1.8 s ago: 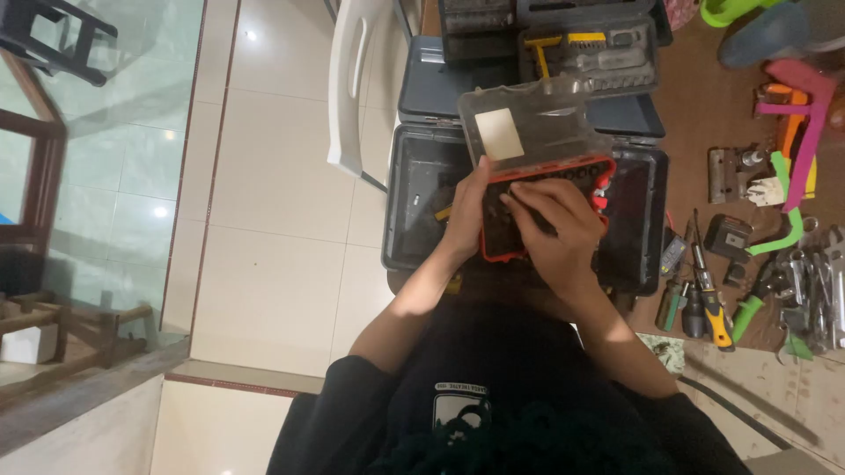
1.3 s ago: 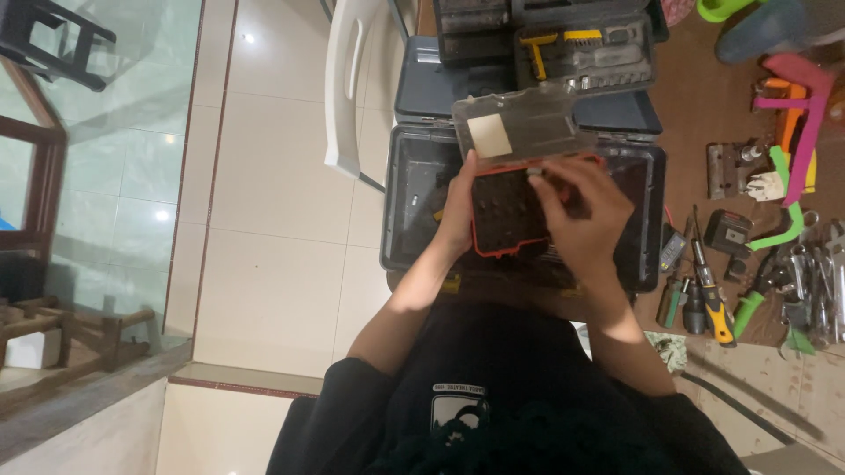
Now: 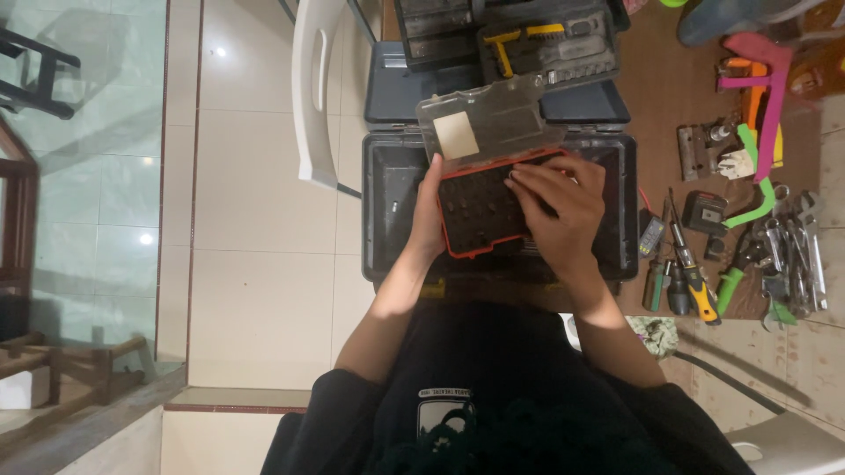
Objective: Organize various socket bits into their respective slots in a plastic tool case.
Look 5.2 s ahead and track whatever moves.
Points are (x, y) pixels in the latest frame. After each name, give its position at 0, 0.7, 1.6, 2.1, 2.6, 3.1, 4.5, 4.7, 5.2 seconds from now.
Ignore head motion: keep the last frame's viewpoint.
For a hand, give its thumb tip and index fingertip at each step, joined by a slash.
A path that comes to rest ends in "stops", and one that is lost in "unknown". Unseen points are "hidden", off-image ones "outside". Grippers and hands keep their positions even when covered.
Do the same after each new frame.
orange socket case with clear lid: (496, 186) (493, 184) (494, 185) (483, 190) (456, 165) (452, 121) (448, 119) (445, 110) (421, 162)
small silver socket: (512, 174) (555, 167) (550, 170) (534, 169) (584, 109) (546, 92) hidden hidden hidden
left hand: (447, 143)/(457, 152) (432, 147)/(473, 146) (431, 142)/(468, 143) (427, 154)/(454, 155) (409, 129)/(427, 141) (402, 89)/(431, 111) (395, 84)/(425, 106) (391, 88)/(422, 93) (361, 132)/(395, 140)
right hand: (507, 173)/(511, 170) (548, 168)/(565, 161) (553, 168)/(575, 137) (524, 174)/(542, 155) (581, 110)/(587, 97) (544, 87)/(540, 89) (531, 113)/(529, 103) (546, 95)/(540, 69) (534, 206)/(534, 194)

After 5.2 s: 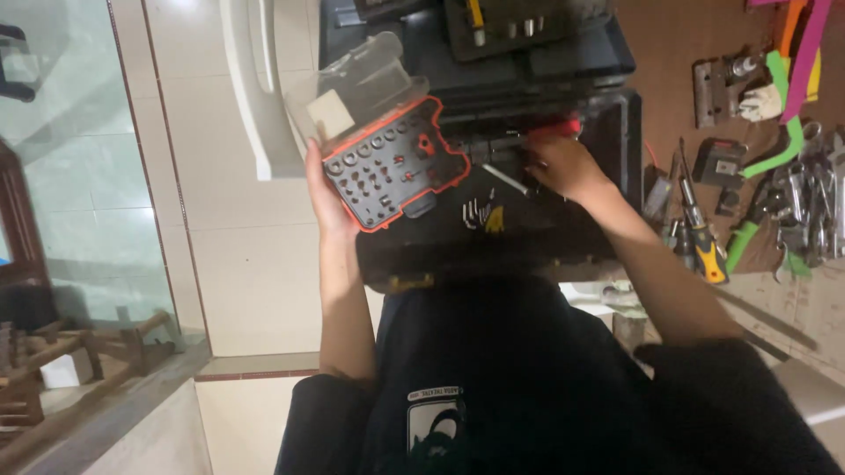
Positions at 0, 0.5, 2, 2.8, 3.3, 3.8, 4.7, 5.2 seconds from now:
orange socket case with clear lid: (385, 150) (311, 187) (375, 151) (378, 111) (400, 81) (404, 84) (395, 50) (431, 54)
small silver socket: hidden hidden (542, 187) (551, 28) (526, 37) (525, 42) hidden hidden
wide silver socket: hidden hidden hidden hidden hidden hidden (508, 18) outside
left hand: (309, 130)/(353, 127) (227, 184)/(273, 173) (304, 132)/(340, 132) (304, 92)/(341, 90) (330, 59)/(367, 62) (339, 62)/(370, 61) (340, 2)/(375, 22) (359, 10)/(385, 28)
right hand: (527, 168)/(527, 152) (493, 163)/(491, 155) (541, 194)/(532, 169) (550, 30)/(547, 20) (527, 39)/(522, 29) (548, 44)/(533, 45) (503, 25)/(514, 5) outside

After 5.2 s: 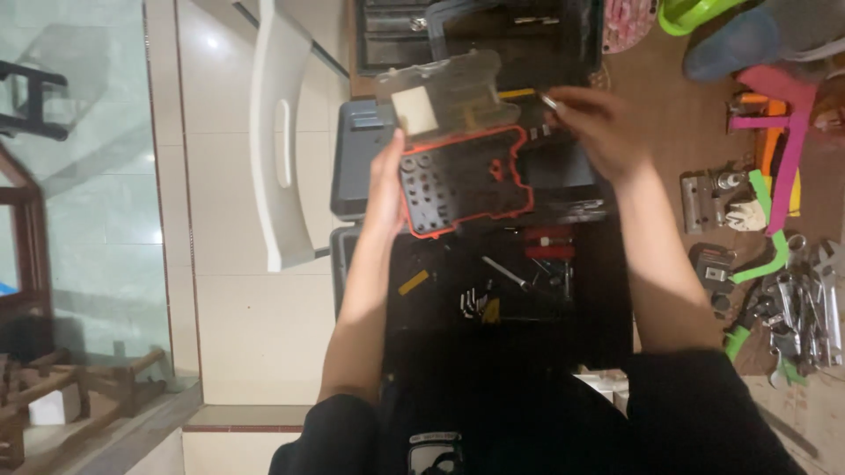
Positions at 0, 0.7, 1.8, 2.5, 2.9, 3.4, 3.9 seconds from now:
orange socket case with clear lid: (462, 164) (487, 264) (494, 291) (521, 249) (416, 224) (388, 220) (400, 227)
wide silver socket: (548, 100) (493, 263) (438, 316) (451, 271) hidden hidden hidden
left hand: (406, 128)/(422, 135) (433, 235)/(446, 205) (431, 272)/(456, 234) (452, 225)/(476, 200) (343, 211)/(376, 200) (329, 214)/(340, 213) (342, 218)/(353, 213)
right hand: (555, 112)/(551, 93) (504, 275)/(497, 241) (442, 318)/(442, 313) (452, 273)/(450, 273) (597, 223)/(593, 216) (509, 216)/(512, 211) (509, 207)/(502, 202)

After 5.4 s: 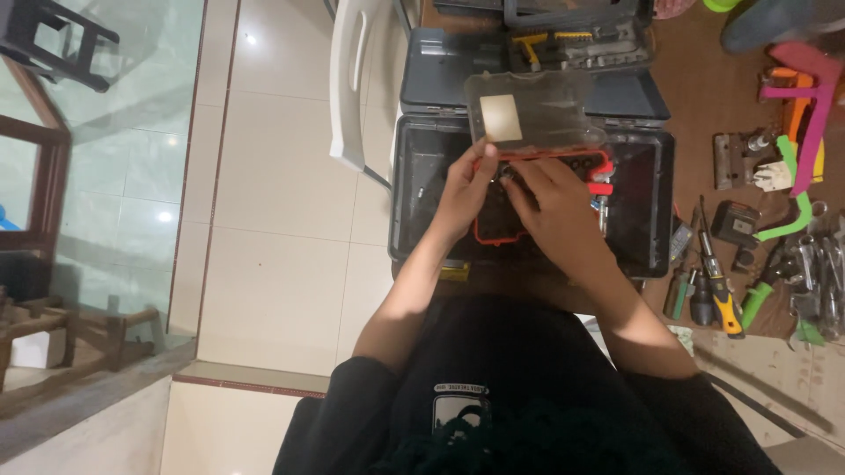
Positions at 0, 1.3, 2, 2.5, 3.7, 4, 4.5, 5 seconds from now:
orange socket case with clear lid: (535, 172) (393, 163) (370, 196) (419, 171) (467, 99) (467, 99) (467, 98) (473, 102)
wide silver socket: (504, 173) (337, 173) (322, 214) (369, 179) (426, 103) (426, 103) (428, 100) hidden
small silver socket: hidden hidden (439, 192) (571, 125) (550, 106) (550, 108) hidden hidden
chrome square-drive socket: hidden hidden hidden hidden hidden hidden (550, 104) (650, 57)
left hand: (496, 143)/(511, 134) (352, 158)/(349, 153) (334, 197)/(328, 193) (383, 164)/(379, 159) (442, 89)/(437, 81) stops
right hand: (503, 179)/(506, 163) (495, 215)/(491, 210) (424, 198)/(416, 191) (564, 134)/(567, 115) (544, 106)/(540, 103) (546, 110)/(543, 104) (545, 104)/(543, 98) (644, 67)/(649, 43)

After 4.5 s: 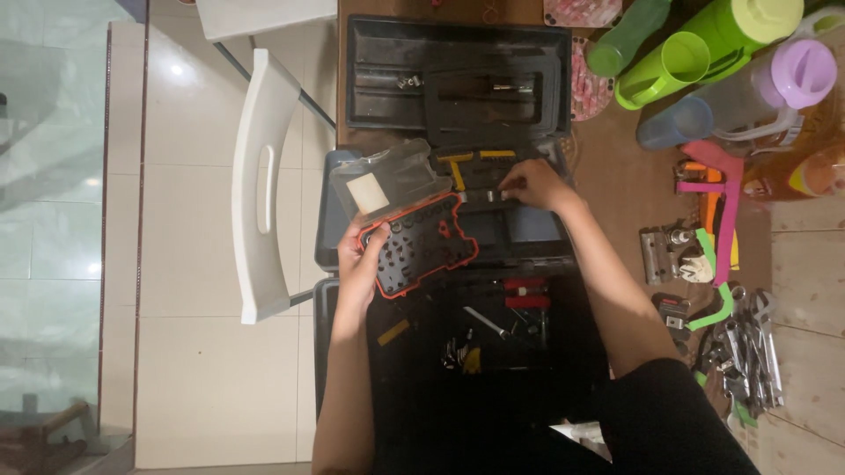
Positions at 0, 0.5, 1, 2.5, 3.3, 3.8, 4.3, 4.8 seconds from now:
orange socket case with clear lid: (412, 231) (419, 236) (451, 262) (501, 318) (514, 331) (516, 338) (528, 312) (533, 333)
wide silver socket: (367, 237) hidden hidden (441, 313) (455, 326) (459, 332) (463, 329) (467, 326)
chrome square-drive socket: (506, 195) (607, 176) (658, 294) (508, 351) (512, 350) (518, 366) (536, 297) (555, 314)
left hand: (386, 220)/(381, 209) (385, 223)/(380, 213) (415, 248)/(414, 229) (476, 303)/(468, 272) (496, 320)/(483, 283) (498, 327)/(483, 280) (506, 282)/(498, 270) (512, 305)/(505, 294)
right hand: (501, 195)/(498, 188) (601, 187)/(606, 159) (654, 303)/(656, 270) (502, 347)/(507, 348) (513, 346)/(506, 352) (523, 362)/(517, 367) (540, 300)/(541, 287) (562, 315)/(566, 303)

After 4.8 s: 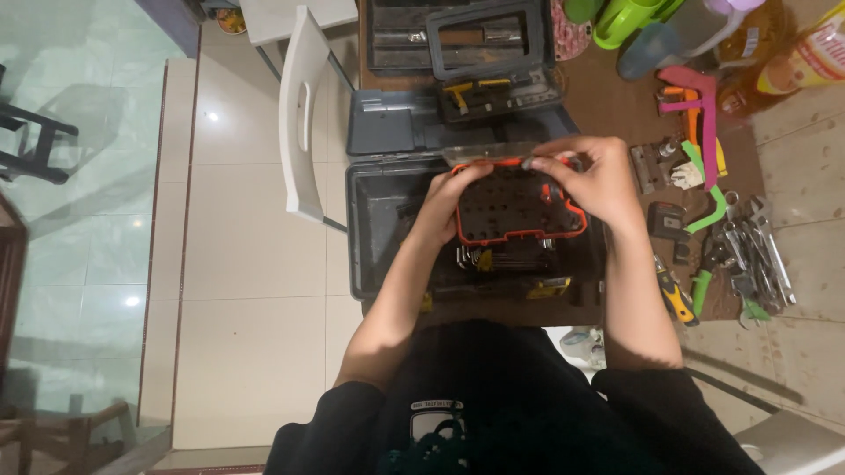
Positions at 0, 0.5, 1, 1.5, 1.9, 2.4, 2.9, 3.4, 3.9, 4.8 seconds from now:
orange socket case with clear lid: (515, 195) (509, 197) (512, 187) (438, 201) (390, 216) (364, 213) (353, 216) (405, 218) (460, 220) (468, 224)
wide silver socket: (458, 179) (461, 175) (465, 172) (396, 203) hidden hidden hidden (362, 223) (407, 217) (423, 222)
chrome square-drive socket: (527, 164) (522, 171) (531, 170) (439, 196) (387, 211) (371, 206) (357, 210) (412, 207) (469, 212) (484, 209)
chrome square-drive socket: hidden hidden hidden hidden hidden hidden hidden (497, 205) (534, 237) (496, 208)
left hand: (493, 166)/(490, 171) (495, 165)/(488, 172) (499, 164)/(491, 170) (423, 196)/(417, 183) (374, 221)/(372, 202) (345, 218)/(341, 201) (331, 223)/(329, 205) (386, 217)/(384, 202) (442, 217)/(446, 197) (458, 214)/(457, 193)
right hand: (532, 164)/(533, 151) (534, 167)/(526, 172) (537, 162)/(530, 168) (560, 204)/(554, 197) (534, 239)/(537, 233) (507, 270)/(511, 263) (445, 223)/(452, 224) (493, 221)/(490, 196) (519, 243)/(529, 229) (502, 209)/(496, 201)

